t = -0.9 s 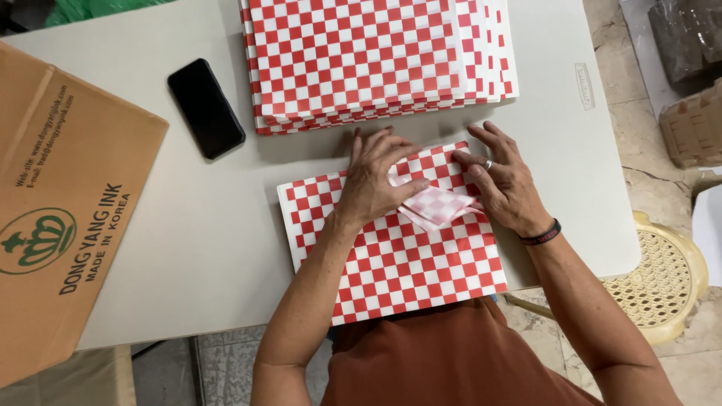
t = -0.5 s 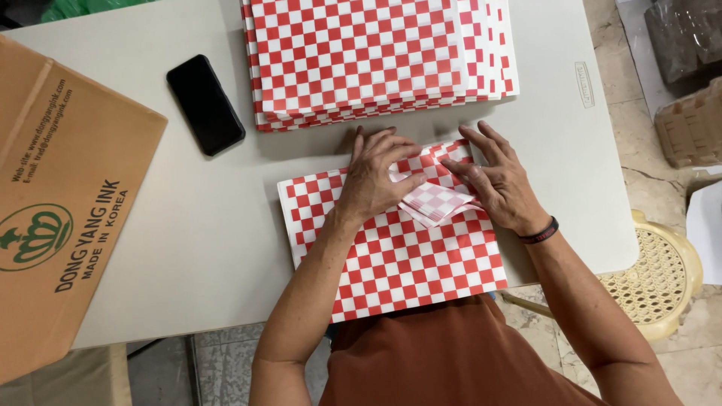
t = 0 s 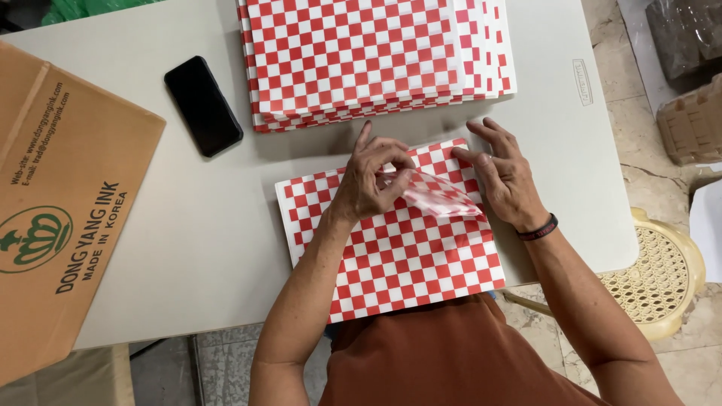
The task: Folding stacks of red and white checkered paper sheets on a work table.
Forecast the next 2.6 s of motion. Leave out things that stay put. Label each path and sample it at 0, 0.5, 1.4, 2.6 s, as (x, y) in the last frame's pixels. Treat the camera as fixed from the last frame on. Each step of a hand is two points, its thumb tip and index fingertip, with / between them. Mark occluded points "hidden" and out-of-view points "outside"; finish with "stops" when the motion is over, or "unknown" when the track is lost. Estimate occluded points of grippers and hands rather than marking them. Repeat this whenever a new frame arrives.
left hand: (409, 173)/(408, 175) (422, 177)/(412, 166) (412, 169)/(419, 159) (421, 177)/(427, 165)
right hand: (482, 155)/(454, 148) (470, 163)/(445, 155) (470, 161)/(459, 171) (454, 174)/(465, 182)

